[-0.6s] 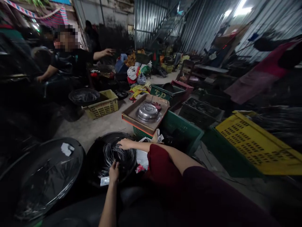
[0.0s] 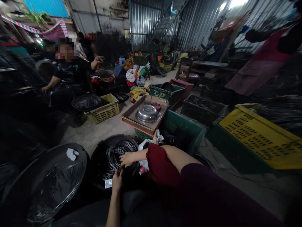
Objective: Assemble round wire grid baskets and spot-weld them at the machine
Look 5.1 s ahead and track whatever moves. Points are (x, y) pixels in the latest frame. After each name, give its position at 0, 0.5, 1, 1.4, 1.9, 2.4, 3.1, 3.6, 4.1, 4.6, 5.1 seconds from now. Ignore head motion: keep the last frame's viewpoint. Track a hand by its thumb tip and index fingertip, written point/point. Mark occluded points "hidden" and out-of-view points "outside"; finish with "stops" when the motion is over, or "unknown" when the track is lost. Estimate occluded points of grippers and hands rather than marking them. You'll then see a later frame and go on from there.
left hand: (123, 168)/(121, 167) (121, 181)/(121, 174) unknown

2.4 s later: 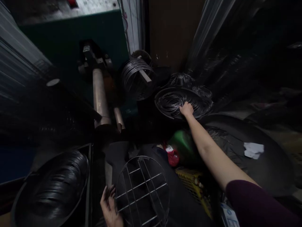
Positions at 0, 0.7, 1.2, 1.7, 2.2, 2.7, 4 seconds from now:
round wire grid basket: (142, 192) (142, 192) (142, 192) (142, 192) (142, 192) (142, 192) (148, 193)
large wire ring: hidden hidden (215, 81) (144, 177) (150, 184) (154, 190) (151, 190)
left hand: (111, 195)/(106, 187) (112, 193)/(105, 186) (104, 197)/(106, 186) outside/(89, 207) (71, 220)/(80, 206) (65, 211)/(63, 210) unknown
right hand: (181, 106)/(185, 105) (184, 95)/(183, 95) (237, 74)/(236, 71) (161, 159)/(162, 147) unknown

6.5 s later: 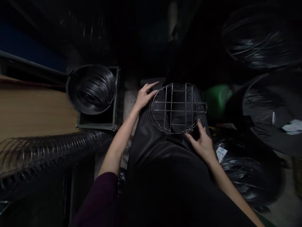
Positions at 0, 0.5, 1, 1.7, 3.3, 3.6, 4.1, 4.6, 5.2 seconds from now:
round wire grid basket: (176, 108) (176, 106) (177, 104) (180, 103) (191, 97) (191, 97) (186, 103) (185, 103) (192, 102)
large wire ring: hidden hidden hidden hidden (254, 79) (181, 94) (182, 106) (180, 106) hidden
left hand: (159, 88)/(159, 82) (159, 89)/(162, 82) (162, 89)/(165, 82) (162, 90)/(165, 84) (180, 47)/(179, 36) (153, 77)/(152, 71) (158, 94)/(158, 86) (167, 99)/(156, 89) (166, 98)/(157, 85)
right hand: (185, 130)/(196, 117) (201, 113)/(201, 105) (199, 114)/(200, 106) (177, 128)/(199, 115) (231, 20)/(218, 25) (195, 63)/(187, 50) (203, 87)/(196, 81) (201, 94)/(196, 84) (211, 114)/(212, 97)

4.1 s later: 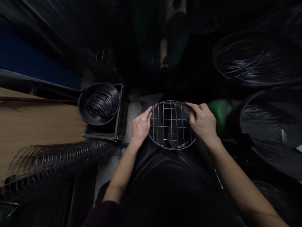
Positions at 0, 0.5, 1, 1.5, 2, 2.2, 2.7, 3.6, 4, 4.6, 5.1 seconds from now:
round wire grid basket: (171, 124) (171, 124) (177, 124) (174, 121) (194, 100) (183, 117) (175, 116) (171, 115) (169, 112) (168, 107) (170, 83)
short wire piece: hidden hidden hidden hidden hidden hidden (206, 126) (225, 102) (192, 125) hidden hidden
left hand: (150, 113)/(151, 106) (158, 118)/(150, 108) (156, 118)/(151, 105) (164, 105)/(165, 96) (159, 114)/(166, 84) (162, 125)/(168, 107) (159, 124)/(160, 103) (161, 126)/(157, 108) (160, 124)/(157, 103) (159, 117)/(161, 100) (159, 101)/(160, 79)
right hand: (190, 109)/(185, 103) (189, 115)/(186, 105) (198, 135)/(201, 117) (262, 114)/(262, 111) (257, 115)/(257, 111) (247, 121)/(248, 121) (208, 126)/(210, 125) (225, 104)/(226, 104) (185, 127)/(187, 124) (169, 117)/(165, 112) (169, 95)/(163, 91)

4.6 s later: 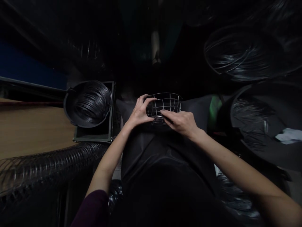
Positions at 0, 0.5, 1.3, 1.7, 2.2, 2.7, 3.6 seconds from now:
round wire grid basket: (164, 107) (165, 85) (163, 76) (162, 74) (157, 73) (156, 66) (154, 67)
left hand: (155, 118)/(156, 99) (153, 101)/(154, 77) (151, 91)/(152, 66) (150, 87)/(151, 63) (151, 82)/(145, 48) (153, 74)/(143, 37) (142, 80)/(126, 59)
right hand: (164, 117)/(161, 112) (164, 95)/(158, 90) (164, 86)/(158, 82) (163, 82)/(156, 79) (161, 76)/(156, 72) (167, 63)/(172, 63) (200, 107)/(194, 111)

